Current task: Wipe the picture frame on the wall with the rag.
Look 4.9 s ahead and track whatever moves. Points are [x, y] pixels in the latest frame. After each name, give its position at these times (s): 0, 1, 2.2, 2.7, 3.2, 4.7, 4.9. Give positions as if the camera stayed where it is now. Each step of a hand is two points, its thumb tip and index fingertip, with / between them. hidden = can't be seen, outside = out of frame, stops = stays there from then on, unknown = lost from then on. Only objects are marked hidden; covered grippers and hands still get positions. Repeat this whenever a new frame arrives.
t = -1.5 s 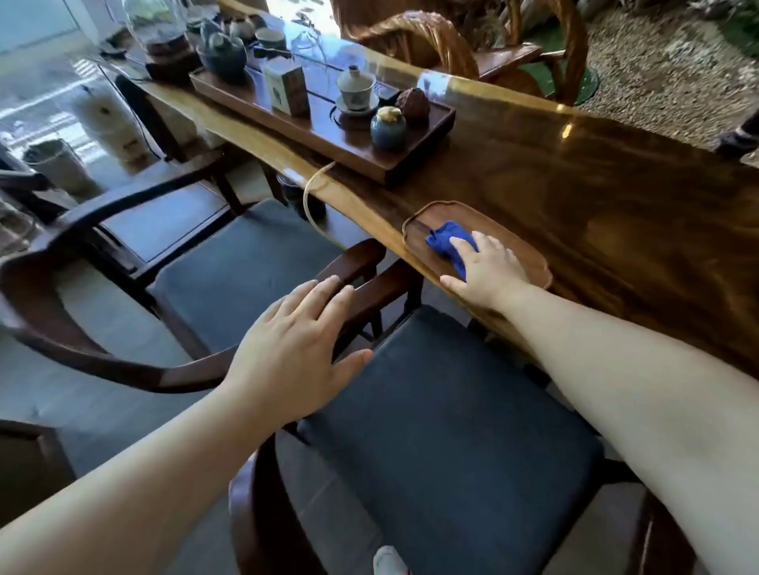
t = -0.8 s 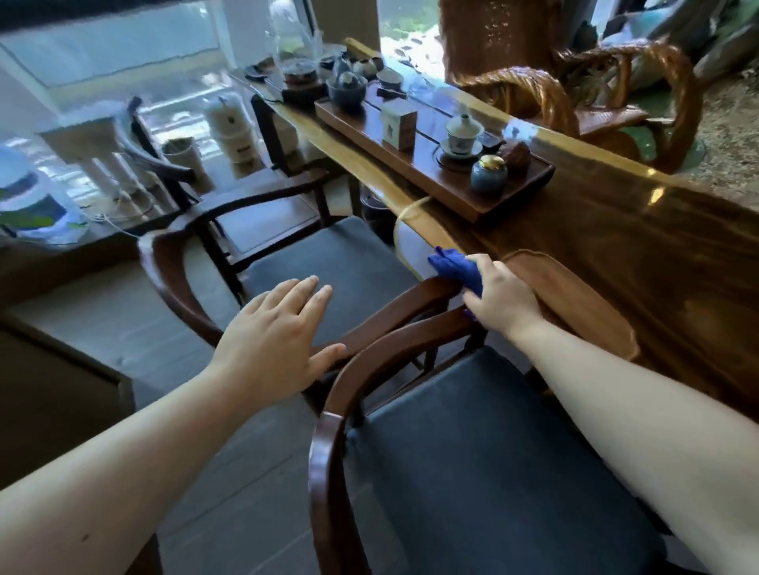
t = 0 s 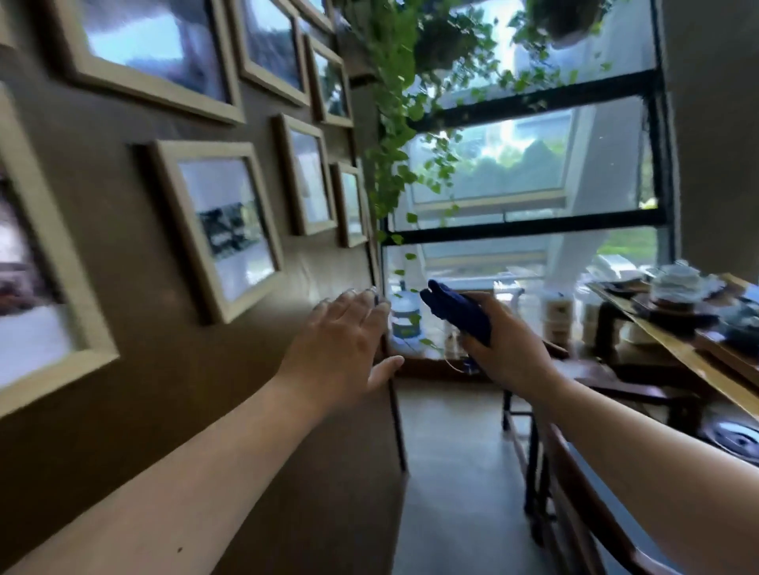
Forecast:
blue rag: [457, 311] [210, 189] [223, 235] [231, 263] [246, 280] outside outside
left hand: [402, 357]/[381, 304] [208, 207]/[183, 128] [204, 224]/[175, 134] [206, 227]/[175, 137] [208, 227]/[174, 138] [137, 66]/outside [138, 62]/outside
right hand: [464, 337]/[462, 295] [216, 219]/[206, 173] [243, 262]/[220, 230] [259, 286]/[234, 260] [278, 300]/[245, 276] [204, 26]/outside [170, 34]/outside

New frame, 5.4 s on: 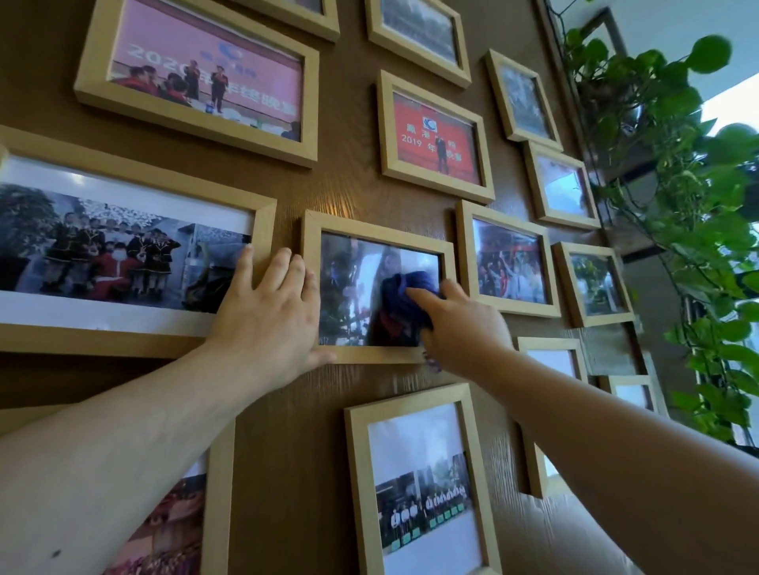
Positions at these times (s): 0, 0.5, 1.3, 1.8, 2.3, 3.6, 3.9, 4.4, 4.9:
blue rag: [406, 300] [406, 333] [473, 272] [517, 239] [488, 237] [500, 270] [511, 283] [554, 289] [554, 350]
left hand: [346, 344]/[313, 257] [344, 347]/[309, 258] [431, 308]/[423, 244] [498, 287]/[478, 231] [511, 296]/[479, 237] [509, 300]/[472, 231] [513, 300]/[468, 232] [517, 302]/[494, 234] [558, 381]/[539, 313]
right hand: [417, 323]/[408, 280] [426, 351]/[403, 315] [490, 294]/[481, 252] [528, 257]/[523, 222] [499, 256]/[491, 223] [511, 288]/[499, 255] [531, 302]/[510, 276] [572, 305]/[556, 278] [574, 368]/[554, 337]

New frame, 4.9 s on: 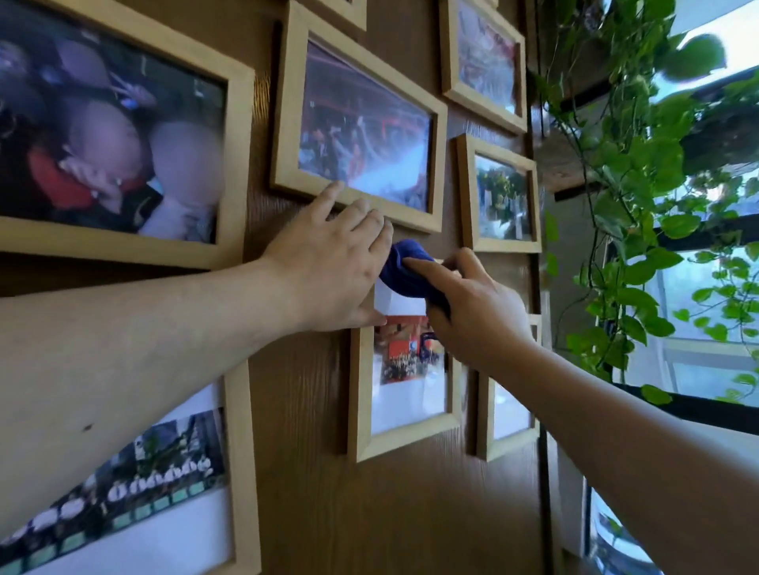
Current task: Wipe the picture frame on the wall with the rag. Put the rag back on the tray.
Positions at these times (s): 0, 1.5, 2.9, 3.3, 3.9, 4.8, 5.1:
blue rag: [409, 270] [396, 355] [450, 399] [468, 384] outside hidden hidden
left hand: [395, 311]/[391, 211] [381, 331]/[383, 237] [377, 332]/[380, 239] [420, 354]/[418, 269] outside/[658, 453] unknown
right hand: [431, 296]/[412, 252] [420, 384]/[393, 348] [485, 424]/[449, 396] [517, 413]/[478, 380] outside unknown

